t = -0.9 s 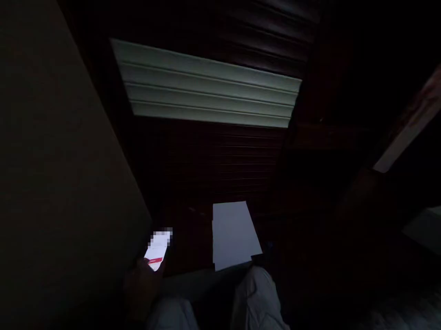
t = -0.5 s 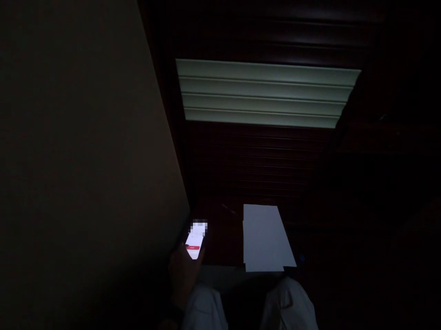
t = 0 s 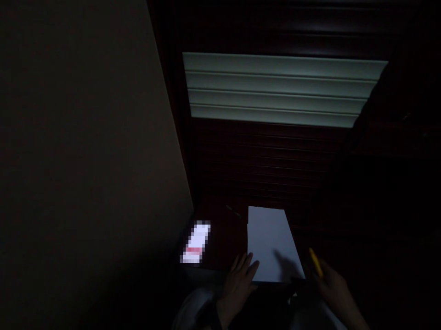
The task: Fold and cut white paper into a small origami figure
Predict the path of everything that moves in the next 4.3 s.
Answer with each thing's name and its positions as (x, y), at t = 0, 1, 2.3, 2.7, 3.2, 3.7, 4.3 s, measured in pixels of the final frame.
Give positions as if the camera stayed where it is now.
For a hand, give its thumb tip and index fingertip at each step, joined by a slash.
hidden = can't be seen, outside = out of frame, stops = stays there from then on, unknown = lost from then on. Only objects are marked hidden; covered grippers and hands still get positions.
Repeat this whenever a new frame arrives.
yellow utility knife: (316, 264) hidden (289, 224) (289, 223) (285, 219) (279, 219) (272, 215)
white paper sheet: (272, 245) (268, 236) (271, 244) (271, 243) (267, 236) (258, 230) (255, 236)
left hand: (257, 288)/(262, 264) (242, 257)/(245, 242) (245, 228)/(245, 231) (246, 227)/(247, 230) (243, 225)/(246, 226) (234, 219)/(233, 220) (232, 220)/(233, 221)

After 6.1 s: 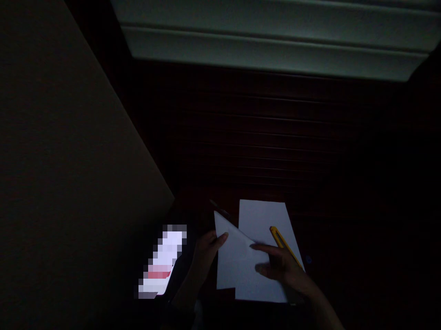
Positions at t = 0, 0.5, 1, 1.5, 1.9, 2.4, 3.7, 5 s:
white paper sheet: (240, 261) (259, 281) (261, 259) (264, 259) (263, 259) (261, 258) (256, 268) (251, 268)
left hand: (228, 236)/(228, 239) (254, 253)/(249, 235) (249, 239)/(252, 232) (252, 238)/(255, 230) (256, 242)/(256, 231) (252, 239)/(254, 232) (251, 239)/(252, 231) (248, 237)/(249, 228)
right hand: (262, 268)/(255, 247) (259, 247)/(259, 232) (264, 230)/(261, 229) (268, 226)/(264, 226) (269, 222)/(264, 225) (266, 225)/(262, 224) (261, 222)/(261, 226) (255, 224)/(253, 227)

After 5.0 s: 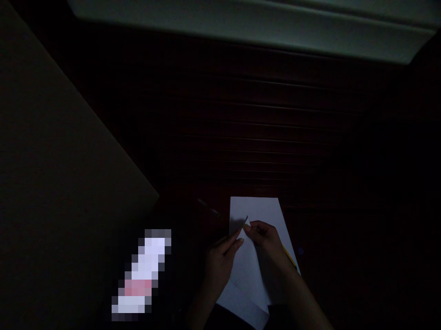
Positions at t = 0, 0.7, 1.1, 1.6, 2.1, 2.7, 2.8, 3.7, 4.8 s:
right hand: (248, 227)/(246, 229) (249, 224)/(246, 225) (249, 225)/(247, 226) (250, 224)/(249, 225) (251, 223)/(250, 224) (252, 223)/(250, 226) (252, 223)/(250, 226) (253, 223)/(251, 225) (255, 221)/(253, 228)

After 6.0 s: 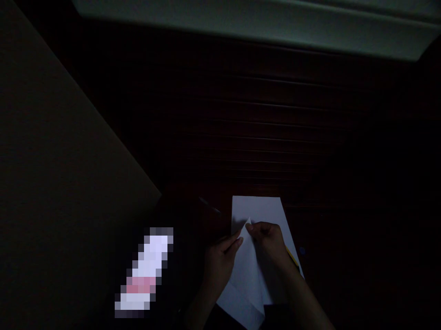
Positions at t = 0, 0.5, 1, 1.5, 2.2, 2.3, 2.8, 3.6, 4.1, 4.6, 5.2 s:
white paper sheet: (244, 280) (243, 281) (243, 281) (244, 279) (249, 292) (247, 292) (241, 290) (240, 279) (236, 277) (231, 273) (227, 273)
left hand: (241, 241)/(243, 231) (244, 244)/(247, 235) (241, 242)/(241, 231) (238, 239)/(238, 230) (239, 240)/(242, 237) (237, 239)/(239, 244) (227, 234)/(230, 238) (226, 234)/(230, 238) (230, 233)/(231, 240) (224, 230)/(223, 238) (219, 229)/(220, 234)
right hand: (251, 225)/(249, 234) (255, 222)/(255, 230) (250, 225)/(249, 230) (249, 228)/(248, 238) (243, 241)/(249, 252) (240, 246)/(248, 258) (237, 252)/(244, 261) (240, 247)/(246, 257) (238, 246)/(242, 257) (239, 249)/(247, 260) (239, 252)/(246, 263)

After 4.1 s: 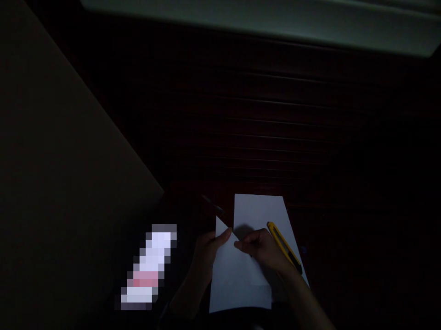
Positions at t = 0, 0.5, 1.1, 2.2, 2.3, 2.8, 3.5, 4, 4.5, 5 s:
white paper sheet: (237, 274) (233, 271) (229, 270) (226, 264) (236, 276) (241, 274) (225, 259) (238, 272) (242, 267) (248, 280)
left hand: (232, 231)/(232, 237) (226, 228)/(224, 236) (221, 227)/(222, 231) (223, 228)/(223, 236) (228, 232)/(230, 239) (232, 232)/(235, 239) (210, 224)/(211, 226) (233, 233)/(235, 239) (243, 253)/(241, 236) (247, 268)/(248, 246)
right hand: (239, 244)/(243, 255) (240, 246)/(248, 258) (240, 250)/(248, 261) (264, 232)/(264, 240) (256, 234)/(253, 240) (244, 243)/(242, 251) (259, 252)/(256, 259) (246, 246)/(245, 248) (251, 233)/(246, 234) (253, 229)/(249, 229)

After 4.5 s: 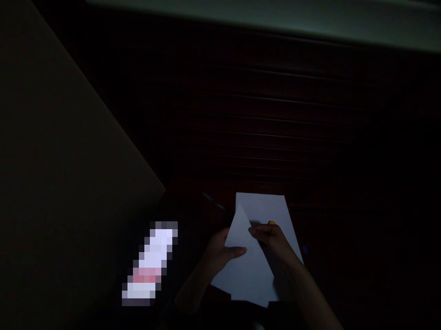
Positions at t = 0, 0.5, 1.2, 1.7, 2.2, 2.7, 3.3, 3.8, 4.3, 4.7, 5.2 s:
white paper sheet: (245, 264) (250, 277) (250, 276) (246, 283) (239, 291) (243, 278) (252, 282) (240, 264) (242, 264) (264, 279) (261, 287)
left hand: (245, 249)/(243, 232) (249, 265)/(250, 243) (250, 268)/(252, 248) (250, 273)/(252, 250) (252, 276)/(256, 258) (247, 259)/(250, 246) (234, 228)/(238, 235) (214, 217)/(217, 215) (213, 215)/(217, 214) (231, 230)/(236, 236) (241, 266)/(243, 267)
right hand: (254, 229)/(249, 230) (256, 226)/(251, 226) (269, 216)/(264, 214) (256, 231)/(259, 235) (258, 235)/(261, 235) (266, 223)/(265, 227) (247, 246)/(248, 253) (254, 244)/(252, 247) (256, 236)/(251, 228) (261, 253)/(267, 262) (264, 265)/(267, 270)

